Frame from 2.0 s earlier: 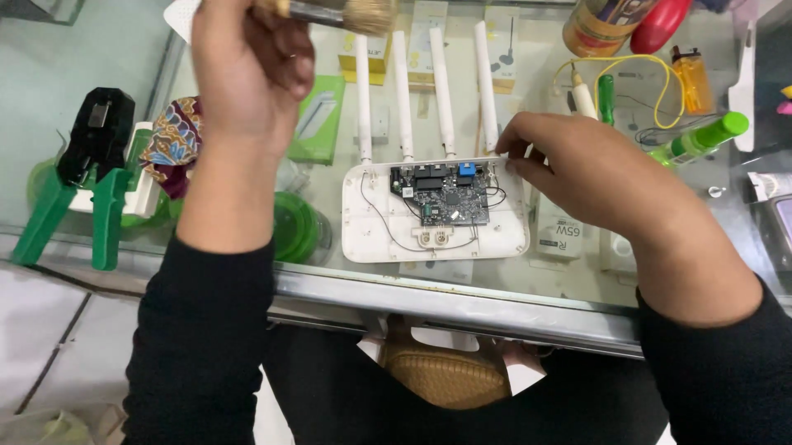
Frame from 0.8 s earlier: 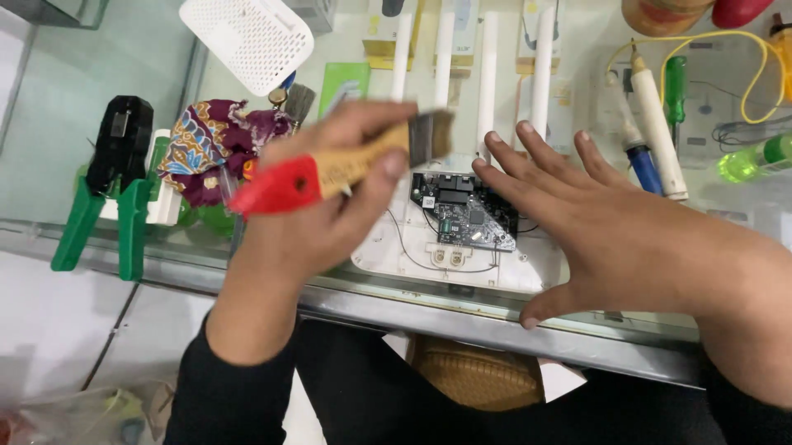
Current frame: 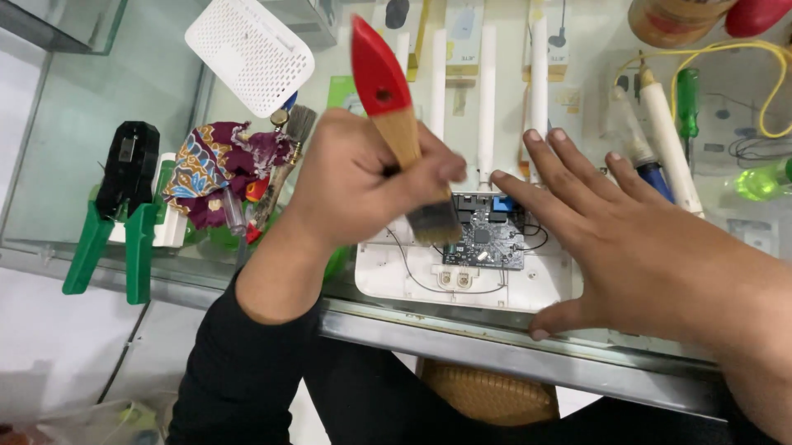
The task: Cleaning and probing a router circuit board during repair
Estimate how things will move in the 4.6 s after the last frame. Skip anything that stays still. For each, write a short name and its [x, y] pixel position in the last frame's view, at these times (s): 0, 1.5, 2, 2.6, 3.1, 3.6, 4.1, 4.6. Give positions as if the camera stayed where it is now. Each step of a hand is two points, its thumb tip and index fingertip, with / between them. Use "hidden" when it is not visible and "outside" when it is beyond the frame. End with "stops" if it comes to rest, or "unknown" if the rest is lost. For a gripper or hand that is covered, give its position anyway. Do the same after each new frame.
wooden paintbrush with red-tipped handle: [401, 133] [454, 294] [439, 289] [449, 272] [446, 288] [446, 268] [431, 249] [433, 250]
left hand: [451, 156]/[446, 180] [489, 319]/[475, 284] [484, 295]/[442, 284] [493, 298]/[464, 280] [486, 302]/[438, 294] [487, 300]/[452, 287] [482, 294]/[457, 272] [481, 294]/[452, 273]
right hand: [535, 336]/[500, 169] [526, 321]/[495, 179] stops

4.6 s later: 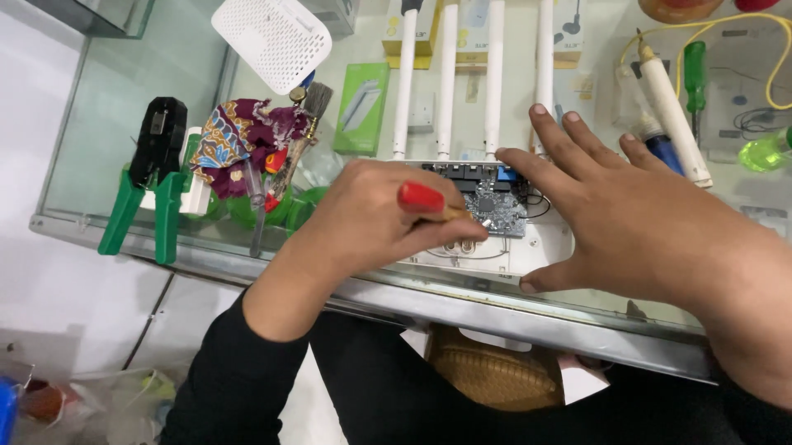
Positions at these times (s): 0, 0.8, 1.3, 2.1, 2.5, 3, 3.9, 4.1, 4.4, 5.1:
wooden paintbrush with red-tipped handle: [438, 208] [273, 173] [385, 335] [421, 341] [425, 307] [420, 285] [303, 222] [413, 210] [451, 235] [308, 182]
open white router with circuit board: [479, 219] [470, 218] [457, 210] [462, 213] [460, 209] [461, 212] [464, 214] [470, 213] [479, 214] [458, 209]
left hand: [481, 246]/[456, 232] [245, 150]/[290, 164] [411, 315]/[406, 284] [443, 304]/[445, 274] [445, 289]/[433, 258] [438, 272]/[437, 257] [333, 204]/[352, 196] [442, 216]/[461, 191] [474, 233]/[484, 201] [293, 226]/[328, 161]
right hand: [528, 291]/[503, 151] [529, 291]/[503, 148] [502, 294]/[482, 148] [505, 294]/[486, 153] [501, 293]/[486, 152] [501, 294]/[487, 154] [507, 296]/[510, 142] [509, 299]/[518, 140] [507, 298]/[520, 125] [511, 295]/[516, 152]

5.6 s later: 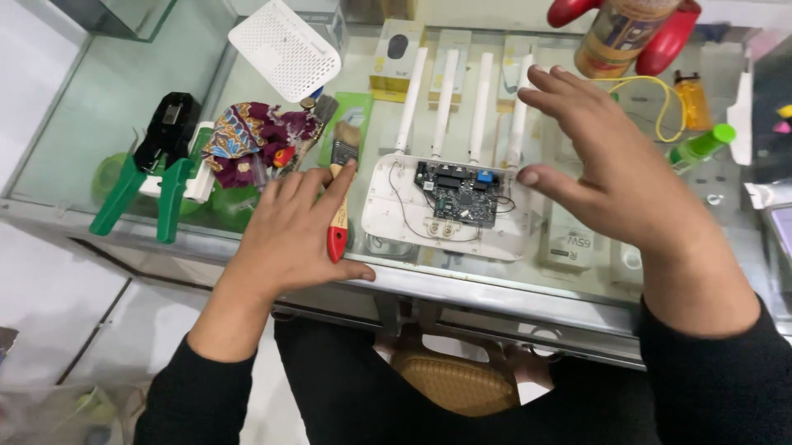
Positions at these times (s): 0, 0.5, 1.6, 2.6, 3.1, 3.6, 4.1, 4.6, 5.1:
open white router with circuit board: [449, 206] [449, 206] [449, 206] [449, 206] [449, 206] [449, 206] [449, 206] [460, 200] [472, 198]
white test probe with yellow wire: [600, 141] [600, 141] [647, 41] [543, 355] [764, 275] [675, 215] [594, 174] [580, 179] [562, 170]
blue-tipped clear test probe with yellow wire: [588, 155] [588, 155] [620, 46] [325, 329] [212, 246] [259, 286] [386, 250] [405, 251] [397, 255]
left hand: [372, 277]/[350, 163] [354, 297]/[343, 163] [356, 253]/[363, 225] [346, 332]/[350, 296] [145, 240]/[230, 244] [284, 318]/[270, 270] [420, 252]/[410, 230] [432, 252]/[428, 229] [413, 255]/[406, 230]
right hand: [519, 177]/[521, 91] [522, 381]/[507, 355] [632, 82]/[661, 82] [541, 370]/[511, 337] [755, 304]/[757, 238] [639, 249]/[652, 187] [574, 169]/[543, 159] [548, 202]/[520, 168] [543, 186]/[513, 158]

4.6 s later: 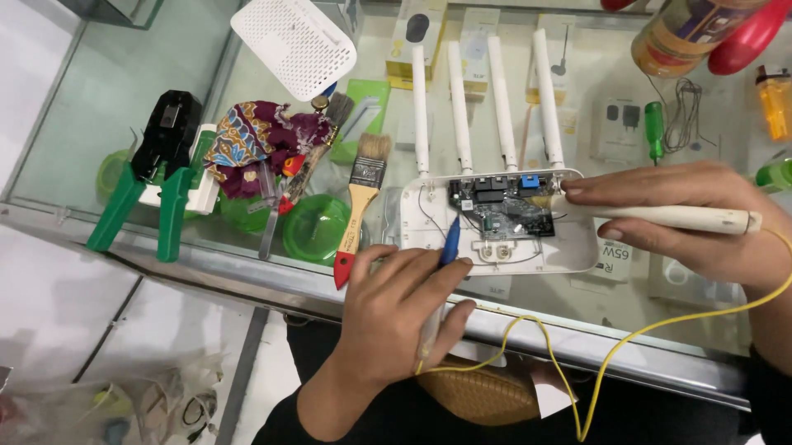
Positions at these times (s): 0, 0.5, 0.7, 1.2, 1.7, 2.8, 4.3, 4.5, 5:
white test probe with yellow wire: [656, 215] [629, 200] [626, 201] [630, 202] [626, 201] [663, 155] [639, 164] stops
blue-tipped clear test probe with yellow wire: [438, 294] [429, 298] [430, 289] [431, 283] [433, 278] stops
left hand: [469, 297]/[465, 269] [447, 299]/[439, 269] [445, 281]/[440, 257] [446, 275]/[440, 250] stops
right hand: [611, 239]/[578, 196] [604, 217]/[567, 180] [602, 215]/[566, 179] [605, 218]/[569, 180] [606, 217]/[572, 181] [597, 173]/[587, 160] [571, 187]/[558, 179] stops

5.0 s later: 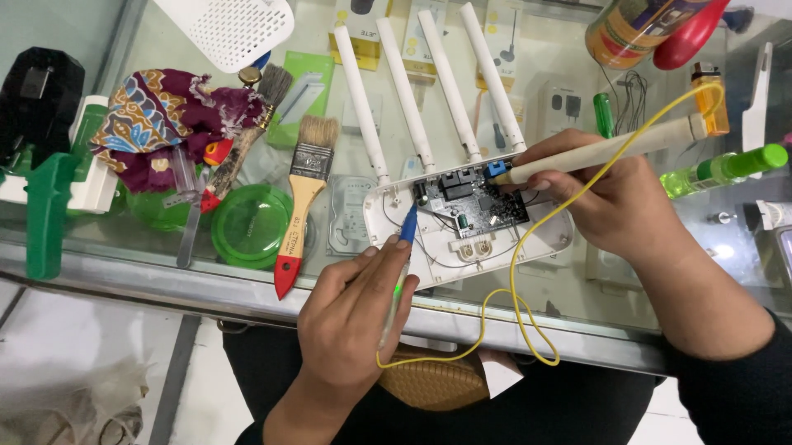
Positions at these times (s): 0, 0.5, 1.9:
white test probe with yellow wire: [600, 152] [601, 150] [599, 130]
right hand: [538, 174]/[523, 165] [536, 174]/[523, 163] [536, 153]/[521, 157]

